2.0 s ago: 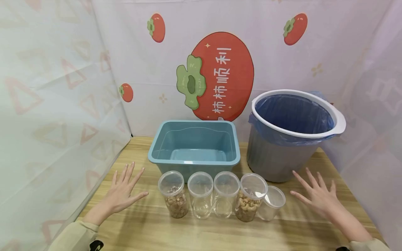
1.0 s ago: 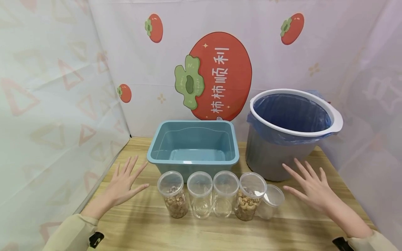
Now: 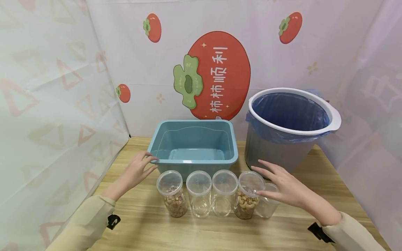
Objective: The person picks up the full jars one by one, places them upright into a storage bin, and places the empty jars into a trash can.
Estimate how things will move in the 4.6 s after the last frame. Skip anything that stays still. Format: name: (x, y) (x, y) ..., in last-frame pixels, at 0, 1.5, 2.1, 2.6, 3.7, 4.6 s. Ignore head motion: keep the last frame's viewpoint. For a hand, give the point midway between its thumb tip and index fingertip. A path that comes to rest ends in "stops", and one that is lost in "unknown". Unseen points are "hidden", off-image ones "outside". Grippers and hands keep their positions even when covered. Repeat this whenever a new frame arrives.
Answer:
clear jar of nuts: (247, 196) (249, 189) (252, 170) (253, 151) (221, 128) (216, 142)
right hand: (256, 182) (250, 177) (253, 155) (254, 130) (219, 108) (212, 128)

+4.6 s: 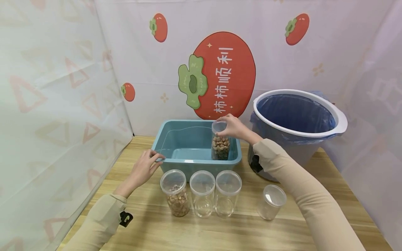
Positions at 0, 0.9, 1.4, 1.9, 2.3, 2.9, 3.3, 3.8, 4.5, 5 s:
right hand: (216, 128) (215, 138) (215, 140) (215, 138) (209, 144) (196, 157) (184, 170) (174, 178) (167, 184) (167, 185)

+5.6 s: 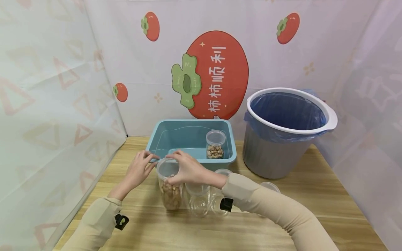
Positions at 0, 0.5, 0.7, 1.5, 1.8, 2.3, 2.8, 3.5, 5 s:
clear jar of nuts: (170, 185) (171, 172) (173, 164) (181, 135) (186, 131) (190, 136) (191, 142) (193, 147) (195, 150)
right hand: (165, 170) (168, 154) (170, 146) (179, 110) (183, 110) (184, 118) (184, 129) (187, 141) (192, 146)

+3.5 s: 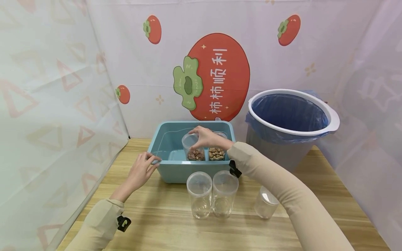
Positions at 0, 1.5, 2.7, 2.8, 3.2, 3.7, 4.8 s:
left hand: (159, 165) (159, 165) (181, 174) (185, 178) (196, 187) (200, 190) (199, 186)
right hand: (188, 142) (193, 148) (249, 128) (258, 127) (284, 129) (296, 136) (301, 135)

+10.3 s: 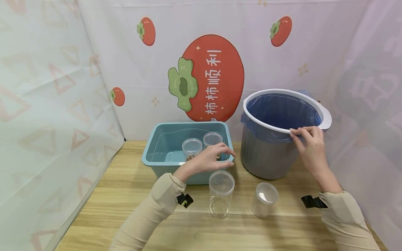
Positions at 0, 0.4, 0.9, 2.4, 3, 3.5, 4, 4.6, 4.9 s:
empty clear lidded jar: (220, 194) (220, 194) (220, 194) (221, 194) (220, 190) (219, 183) (216, 165) (219, 140) (223, 125)
left hand: (235, 162) (231, 173) (229, 182) (225, 189) (219, 183) (214, 176) (210, 160) (211, 134) (214, 117)

